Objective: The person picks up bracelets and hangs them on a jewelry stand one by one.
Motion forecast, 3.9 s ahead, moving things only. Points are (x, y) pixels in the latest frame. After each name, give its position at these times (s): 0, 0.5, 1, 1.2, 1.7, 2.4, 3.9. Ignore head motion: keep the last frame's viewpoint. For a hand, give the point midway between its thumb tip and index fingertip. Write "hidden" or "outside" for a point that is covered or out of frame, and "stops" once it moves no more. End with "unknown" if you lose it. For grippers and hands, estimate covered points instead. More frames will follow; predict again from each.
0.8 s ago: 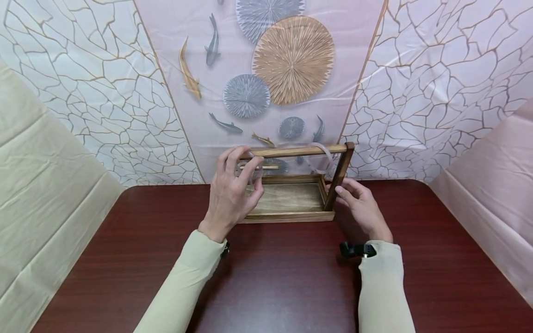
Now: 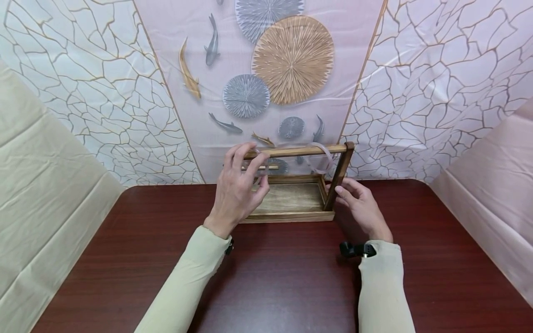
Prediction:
translucent pale pink bangle: (259, 166) (263, 165) (268, 164) (269, 164) (273, 164) (277, 164) (289, 163)
left hand: (271, 165) (275, 165) (279, 165) (282, 166) (284, 167) (288, 166) (300, 166)

